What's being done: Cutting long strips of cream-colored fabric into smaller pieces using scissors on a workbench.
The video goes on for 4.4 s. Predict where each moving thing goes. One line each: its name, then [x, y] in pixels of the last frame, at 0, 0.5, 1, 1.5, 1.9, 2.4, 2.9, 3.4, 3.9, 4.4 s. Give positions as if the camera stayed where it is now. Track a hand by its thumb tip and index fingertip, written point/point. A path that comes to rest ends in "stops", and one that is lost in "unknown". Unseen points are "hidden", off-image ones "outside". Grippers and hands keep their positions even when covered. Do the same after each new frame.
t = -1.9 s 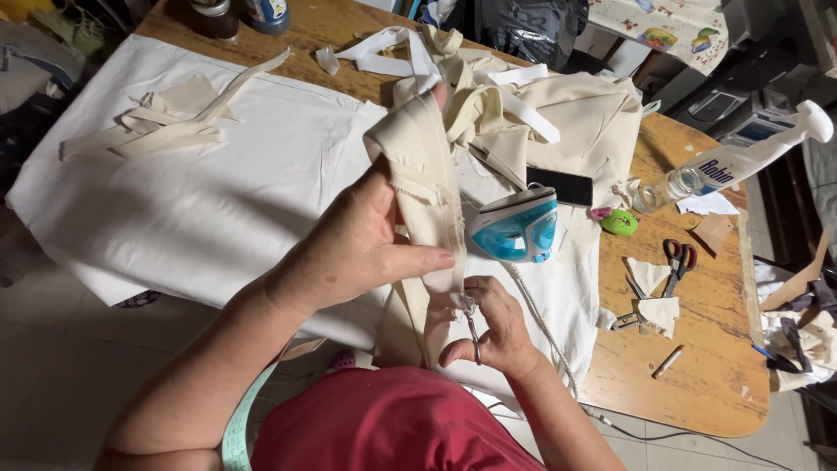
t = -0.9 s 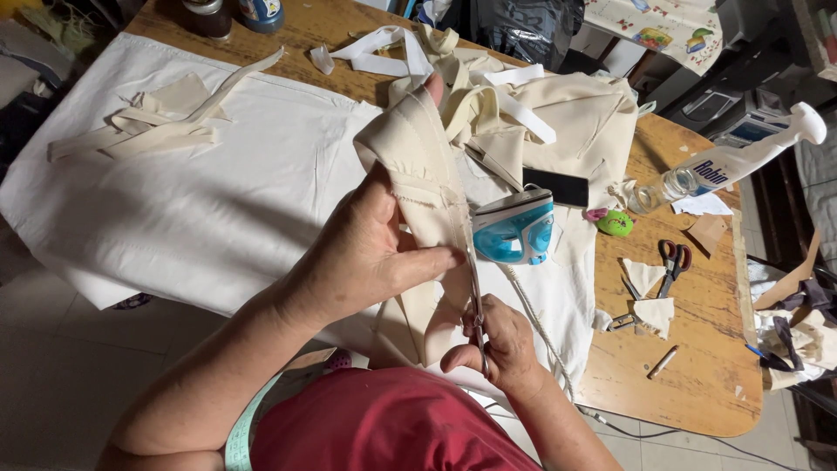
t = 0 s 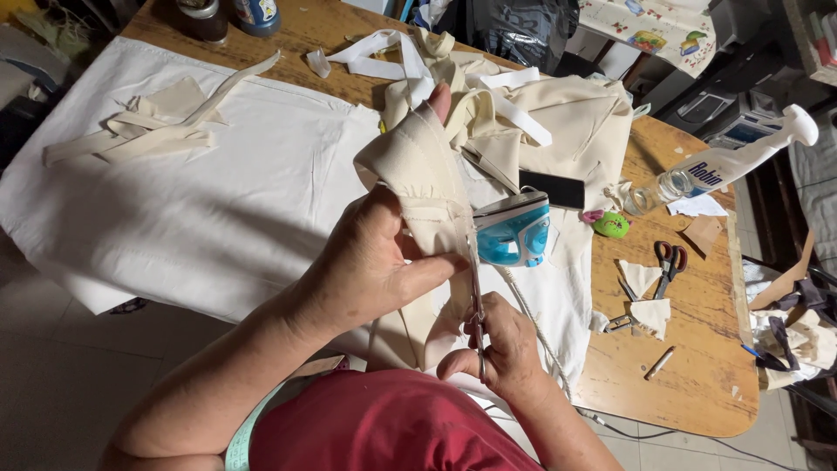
long cream fabric band: [437, 230] [443, 239] [441, 244] [445, 257] [433, 225] [433, 224] [436, 227] [445, 239] [447, 245] [452, 252]
left hand: [472, 258]/[438, 105] [471, 268]/[458, 132] [464, 282]/[464, 141] [471, 293]/[475, 159] [452, 254]/[447, 129] [445, 247]/[447, 122] [453, 254]/[450, 133] [458, 270]/[471, 154] [464, 280]/[475, 166] [465, 292]/[487, 180]
right hand: [442, 375]/[469, 325] [440, 374]/[470, 319] [444, 367]/[474, 326] [442, 366]/[478, 331] [440, 362]/[478, 337] [441, 373]/[470, 332] [442, 373]/[478, 342] [442, 381]/[471, 331] [443, 373]/[471, 337] [449, 373]/[472, 343]

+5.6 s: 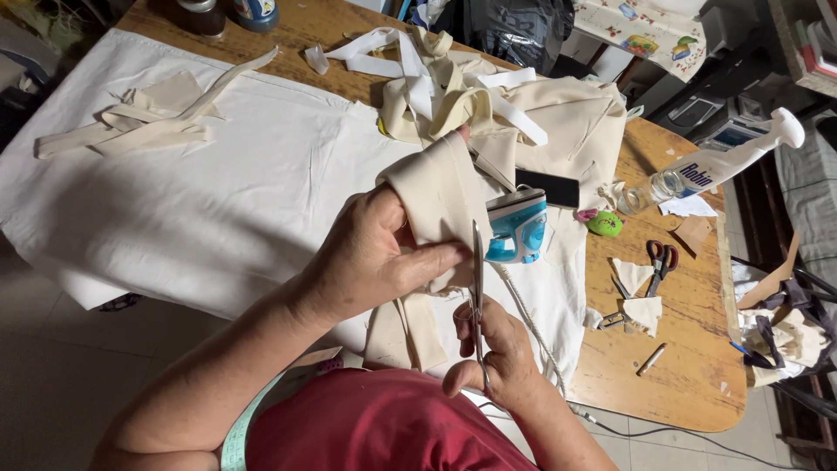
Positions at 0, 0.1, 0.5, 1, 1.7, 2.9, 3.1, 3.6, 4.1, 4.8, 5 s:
long cream fabric band: [442, 222] [439, 220] [435, 218] [447, 226] [450, 231] [442, 203] [444, 207] [436, 199] [446, 216] [455, 236] [452, 237]
left hand: [453, 255]/[461, 160] [458, 252]/[458, 177] [458, 248]/[451, 128] [466, 266]/[473, 139] [467, 272]/[479, 152] [465, 228]/[463, 118] [459, 233]/[467, 122] [456, 232]/[457, 119] [466, 250]/[475, 134] [473, 274]/[487, 151] [480, 278]/[484, 151]
right hand: [450, 389]/[465, 336] [447, 384]/[469, 340] [438, 378]/[472, 348] [446, 385]/[465, 327] [451, 371]/[470, 325] [458, 390]/[468, 328] [457, 380]/[466, 325] [443, 362]/[470, 336] [446, 371]/[472, 332] [455, 379]/[477, 339] [448, 372]/[479, 344]

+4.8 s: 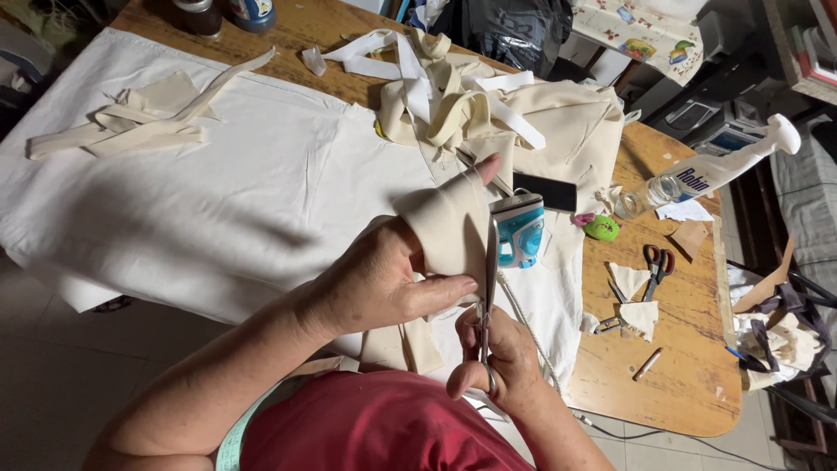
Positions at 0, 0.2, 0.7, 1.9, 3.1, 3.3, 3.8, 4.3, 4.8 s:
long cream fabric band: [454, 246] [451, 247] [433, 224] [450, 240] [439, 233] [439, 237] [452, 248] [442, 230] [449, 234]
left hand: [472, 284]/[486, 160] [479, 288]/[484, 160] [453, 254]/[459, 133] [469, 285]/[484, 151] [461, 274]/[482, 145] [466, 278]/[485, 150] [469, 283]/[485, 163] [450, 257]/[473, 142] [470, 265]/[485, 166]

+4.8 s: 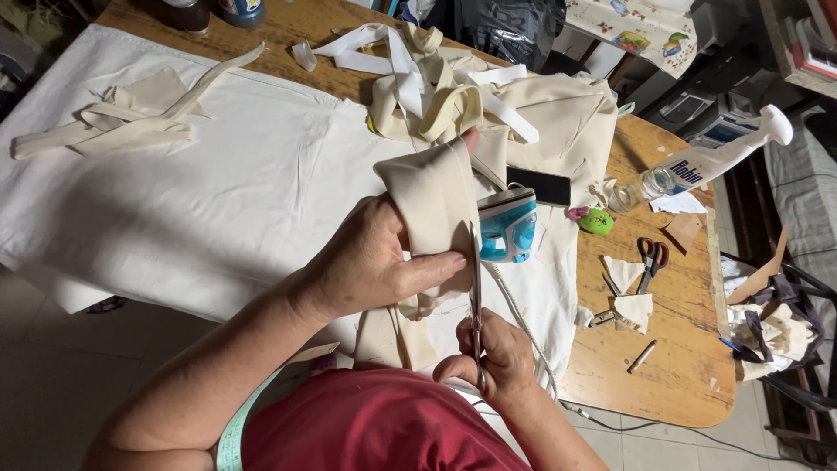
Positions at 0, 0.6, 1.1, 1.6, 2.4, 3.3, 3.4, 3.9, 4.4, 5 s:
long cream fabric band: [438, 229] [448, 238] [438, 213] [442, 227] [454, 243] [444, 227] [444, 226] [449, 237] [440, 220] [453, 223]
left hand: [460, 260]/[473, 159] [461, 276]/[485, 157] [455, 237]/[465, 158] [459, 258]/[420, 261] [469, 284]/[438, 279] [465, 255]/[434, 229] [464, 254]/[433, 232] [466, 277]/[444, 248] [459, 242]/[452, 187] [466, 246]/[457, 181]
right hand: [438, 375]/[470, 347] [443, 371]/[476, 346] [439, 371]/[470, 345] [439, 374]/[469, 341] [448, 373]/[475, 348] [439, 374]/[470, 343] [438, 373]/[467, 341] [435, 368]/[467, 338] [429, 366]/[463, 341] [435, 369]/[455, 312]

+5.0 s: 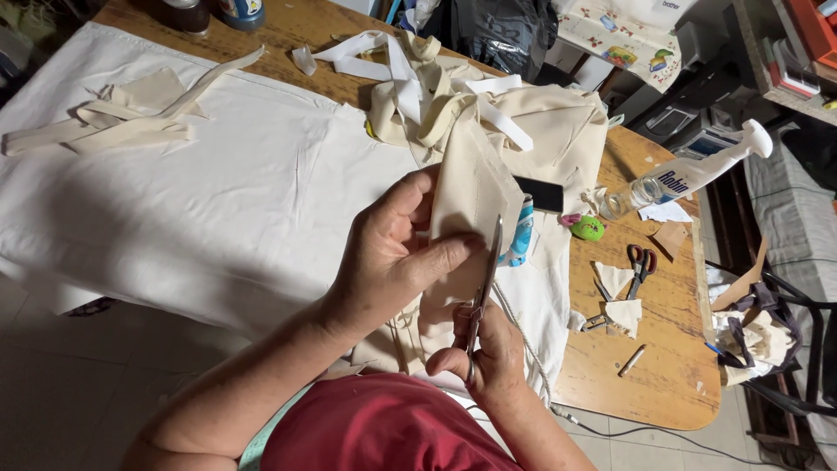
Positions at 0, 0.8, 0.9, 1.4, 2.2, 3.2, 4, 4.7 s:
long cream fabric band: [462, 222] [463, 224] [461, 223] [453, 264] [457, 266] [444, 265] [451, 260] [438, 262]
large metal scissors: [479, 306] [481, 291] [481, 290] [477, 295] [480, 289] [561, 212] [581, 153] [550, 249]
left hand: [474, 245]/[466, 182] [477, 242]/[466, 203] [476, 243]/[464, 196] [476, 215]/[469, 217] [479, 215]/[449, 242] [477, 251]/[446, 271] [454, 295]/[433, 307] [457, 231]/[455, 241]
right hand: [438, 368]/[456, 313] [431, 345]/[462, 322] [432, 341]/[463, 328] [428, 347]/[459, 324] [428, 336]/[467, 318] [450, 247]/[510, 191] [477, 207]/[519, 198] [466, 307]/[502, 271]

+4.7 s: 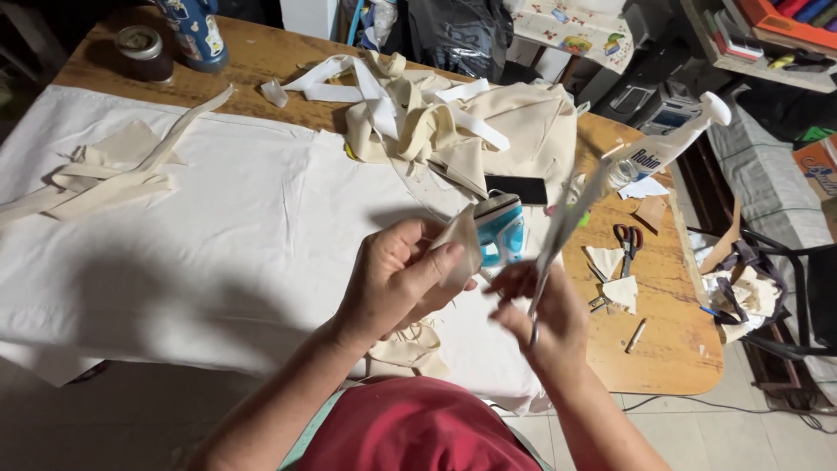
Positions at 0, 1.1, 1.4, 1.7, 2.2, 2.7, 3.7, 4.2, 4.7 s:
long cream fabric band: [447, 277] [451, 280] [451, 277] [453, 270] [449, 266] [446, 262] [460, 274] [427, 319] [385, 315]
large metal scissors: [551, 249] [490, 307] [487, 306] [484, 302] [482, 298] [478, 292] [486, 289] [478, 285] [447, 287]
left hand: [461, 245]/[459, 255] [461, 250]/[480, 252] [462, 234]/[463, 228] [457, 229]/[464, 230] [450, 219]/[454, 227] [445, 214]/[454, 218] [464, 237]/[474, 236] [461, 247]/[462, 249] [420, 243]/[431, 246]
right hand: [481, 317]/[507, 276] [459, 367]/[496, 343] [457, 359]/[493, 342] [455, 363]/[483, 333] [455, 366]/[483, 322] [457, 359]/[485, 339] [463, 355]/[490, 325] [453, 356]/[480, 322] [407, 350]/[445, 333]

